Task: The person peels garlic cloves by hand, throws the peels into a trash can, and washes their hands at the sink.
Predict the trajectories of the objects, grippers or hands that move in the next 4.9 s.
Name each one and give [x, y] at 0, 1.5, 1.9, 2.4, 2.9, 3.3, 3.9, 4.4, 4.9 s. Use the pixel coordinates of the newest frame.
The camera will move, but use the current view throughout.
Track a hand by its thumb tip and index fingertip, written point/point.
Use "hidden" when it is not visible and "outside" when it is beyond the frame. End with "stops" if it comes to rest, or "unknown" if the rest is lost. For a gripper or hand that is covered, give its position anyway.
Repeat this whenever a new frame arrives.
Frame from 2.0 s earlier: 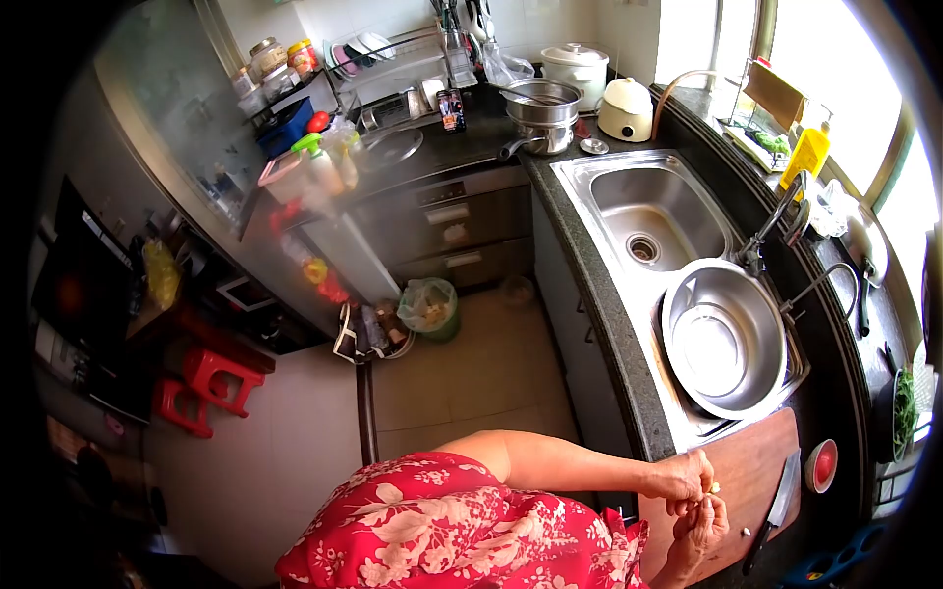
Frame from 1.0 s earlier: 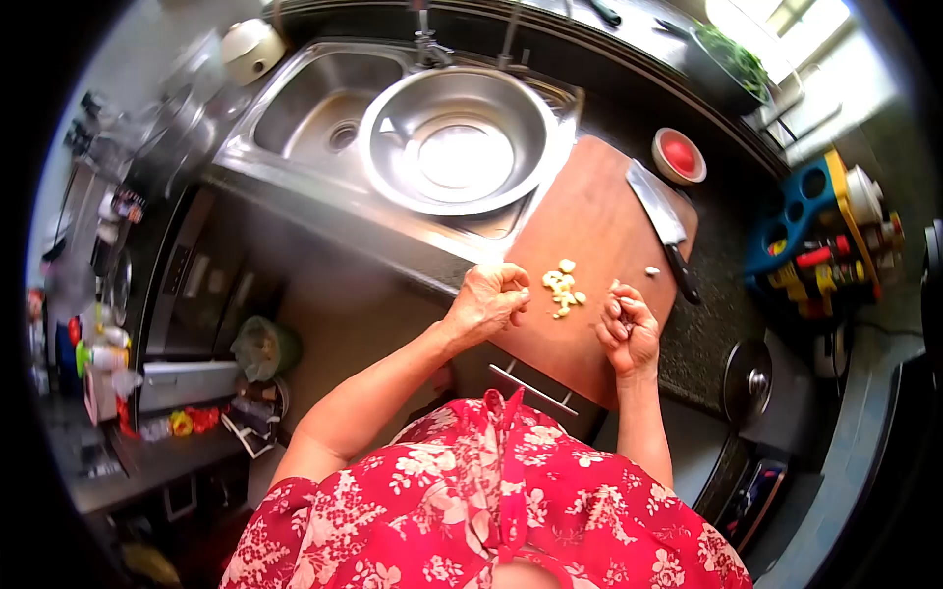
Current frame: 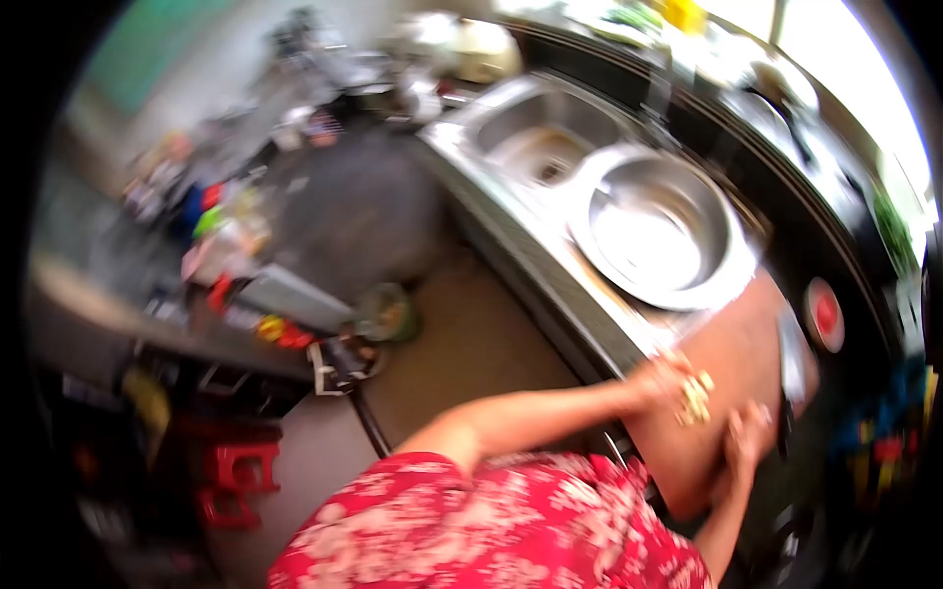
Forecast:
garlic clove: hidden [698, 398] [693, 402] [692, 416] [691, 407] [683, 393] [679, 395] [681, 388] [696, 401]
left hand: [687, 383]/[691, 379] [683, 409]/[685, 402] [673, 413]/[679, 402] [672, 413]/[671, 409] [678, 418]/[677, 415] [690, 391]/[676, 395] [686, 395]/[676, 397] [678, 391]/[676, 394] [690, 400]/[690, 407]
right hand: [744, 412]/[742, 427] [695, 401]/[690, 407] [691, 395]/[687, 404] [694, 396]/[685, 405] [691, 397]/[682, 407] [692, 395]/[687, 408] [693, 397]/[690, 408] [684, 397]/[683, 388] [699, 408]/[697, 400]

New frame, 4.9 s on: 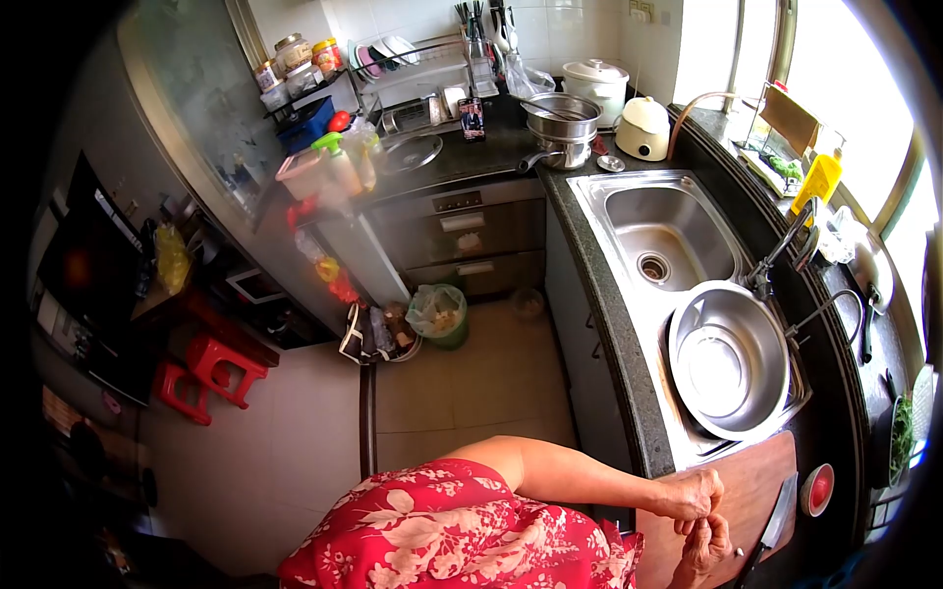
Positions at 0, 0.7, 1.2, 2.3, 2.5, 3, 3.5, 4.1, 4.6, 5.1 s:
garlic clove: [709, 514] [709, 520] [708, 521] [710, 527] [711, 527] [714, 530] [712, 532] [718, 529] [724, 525] [710, 528]
left hand: [704, 512]/[701, 517] [707, 523]/[699, 519] [707, 523]/[697, 524] [703, 528]/[695, 527] [704, 534]/[700, 529] [706, 532]/[698, 536] [701, 534]/[699, 536] [709, 536]/[704, 531] [714, 522]/[723, 519] [719, 526]/[719, 528]
right hand: [705, 521]/[705, 514] [702, 527]/[699, 521] [701, 528]/[695, 525] [695, 537]/[703, 528] [698, 539]/[705, 530] [701, 539]/[705, 533] [696, 543]/[704, 533] [708, 536]/[711, 533] [729, 532]/[732, 530] [726, 549]/[724, 546]

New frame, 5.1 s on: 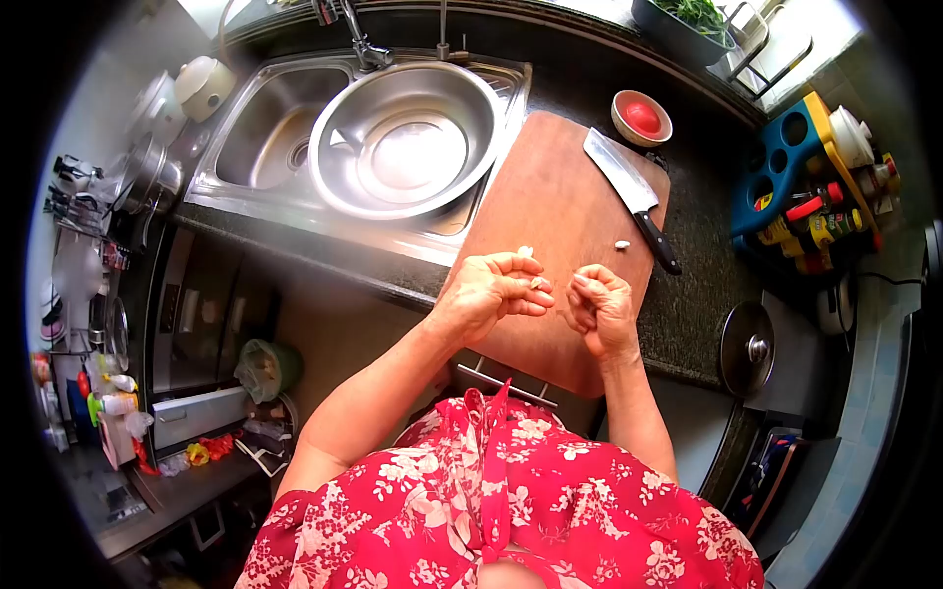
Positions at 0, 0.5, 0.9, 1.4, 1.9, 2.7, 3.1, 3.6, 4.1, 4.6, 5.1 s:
small garlic clove: [622, 244] [622, 244] [621, 245] [592, 253] [541, 275] [498, 277] [457, 284] [453, 283] [440, 281] [452, 277] [452, 272]
left hand: [533, 275]/[541, 273] [545, 290]/[547, 285] [531, 272]/[531, 264] [522, 270]/[527, 270] [534, 276]/[539, 281] [460, 281]/[470, 294] [439, 311]/[434, 310] [429, 317]/[428, 315] [421, 305]/[418, 305] [428, 296]/[433, 308] [425, 291]/[432, 306]
right hand: [583, 278]/[576, 278] [552, 299]/[548, 291] [630, 243]/[634, 241] [594, 258]/[591, 260] [538, 285]/[537, 283] [488, 274]/[487, 277] [435, 298]/[439, 310] [432, 301]/[432, 313] [415, 297]/[417, 307] [439, 287]/[441, 294] [434, 286]/[434, 294]

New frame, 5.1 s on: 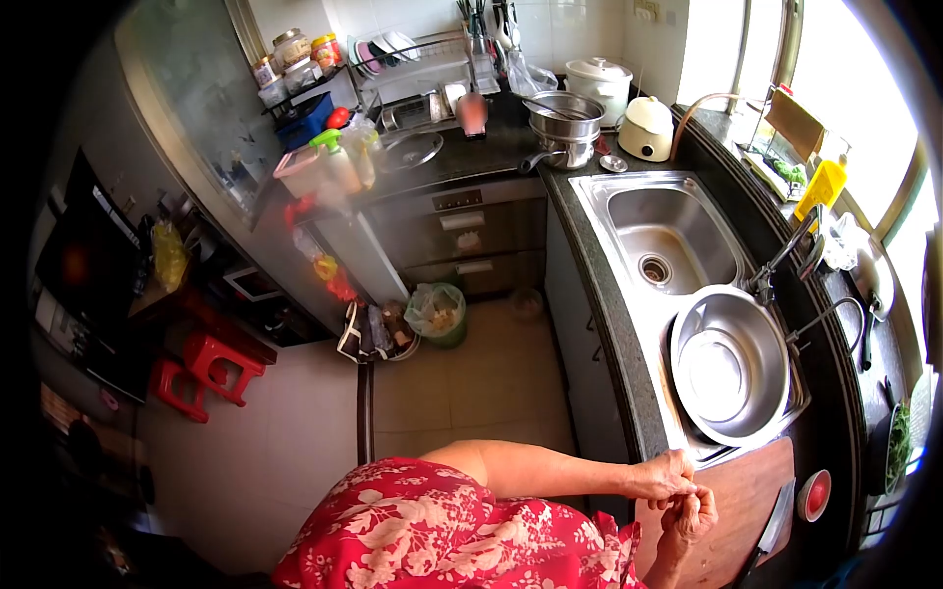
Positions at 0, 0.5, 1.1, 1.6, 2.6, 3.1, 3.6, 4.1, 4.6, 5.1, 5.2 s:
small garlic clove: [694, 487] [689, 475] [681, 468] [674, 470] [666, 466] [622, 378] [561, 312] [565, 234] [568, 209] stops
left hand: [688, 487]/[679, 497] [688, 473]/[687, 482] [680, 465]/[677, 475] [668, 467]/[668, 469] [649, 469]/[648, 465] [619, 376]/[616, 386] [560, 310]/[563, 318] [551, 223]/[558, 229] [469, 152]/[471, 153] [480, 135]/[477, 134] [479, 132]/[480, 130]
right hand: [693, 490]/[687, 493] [696, 479]/[691, 479] [686, 478]/[686, 471] [678, 472]/[673, 478] [662, 463]/[656, 468] [624, 382]/[619, 389] [566, 315]/[562, 319] [574, 230]/[573, 235] [574, 206]/[574, 209] stops

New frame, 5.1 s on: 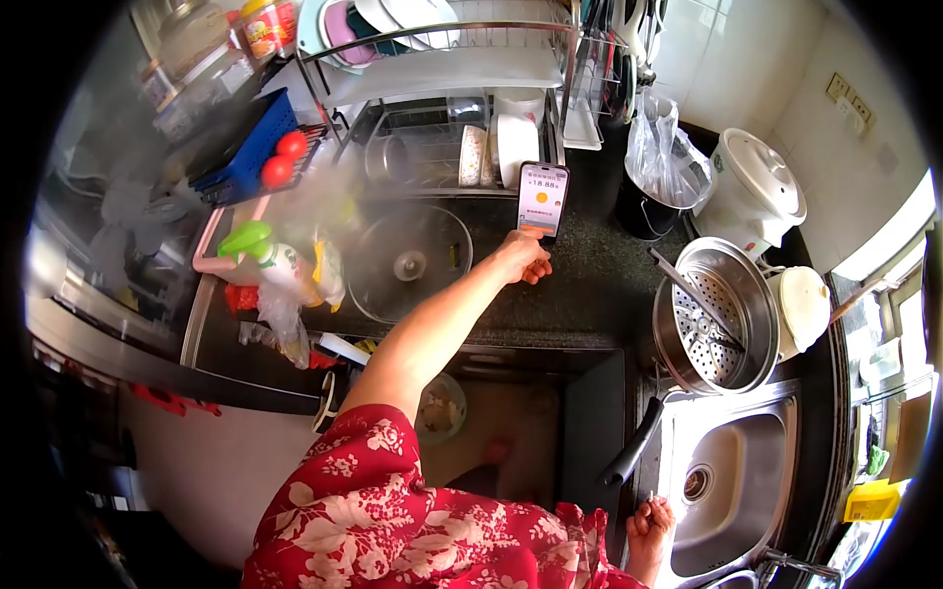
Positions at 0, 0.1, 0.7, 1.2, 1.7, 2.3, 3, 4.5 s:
small garlic clove: [651, 499] [650, 495] [651, 484] [633, 494] [650, 532] [662, 541] [668, 533] [666, 533]
left hand: [547, 256]/[540, 235] [548, 252]/[547, 232] [530, 308]/[532, 307] [624, 498]/[617, 503] [649, 531]/[641, 539] [663, 541]/[655, 542] [671, 533]/[661, 537] [669, 534]/[658, 537]
right hand: [658, 498]/[657, 502] [657, 496]/[657, 501] [659, 485]/[657, 488] [647, 493]/[641, 499] [652, 533]/[646, 537] [658, 546]/[651, 547] [663, 542]/[658, 540] [664, 540]/[658, 540]

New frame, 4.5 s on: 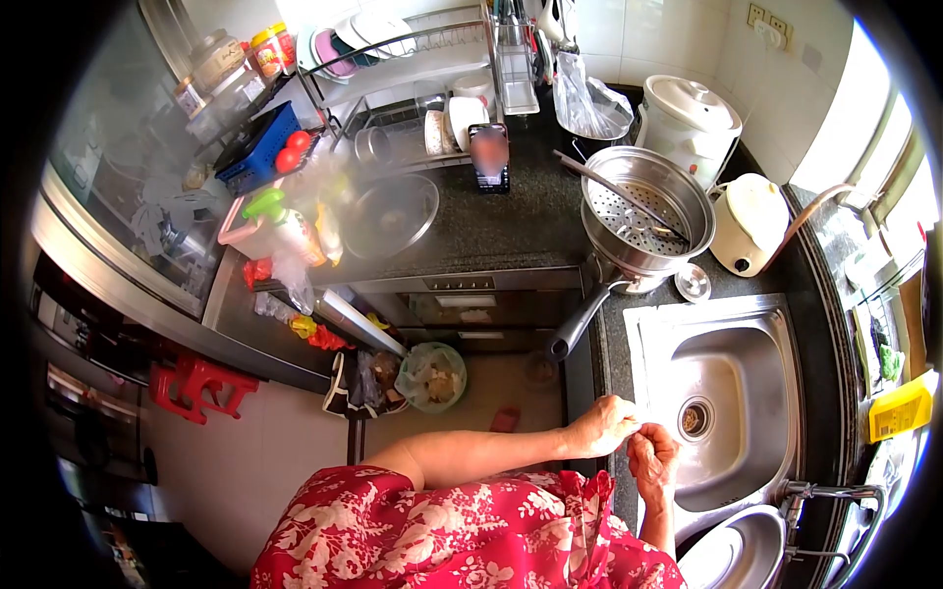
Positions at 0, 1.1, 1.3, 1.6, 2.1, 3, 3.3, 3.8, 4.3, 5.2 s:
right hand: [640, 435]/[634, 436] [642, 434]/[636, 442] [639, 433]/[634, 440] [639, 436]/[632, 439] [641, 436]/[635, 442] [645, 426]/[639, 435] [660, 421]/[654, 429] [651, 425]/[646, 422] [641, 431]/[639, 432] [638, 429]/[637, 434]

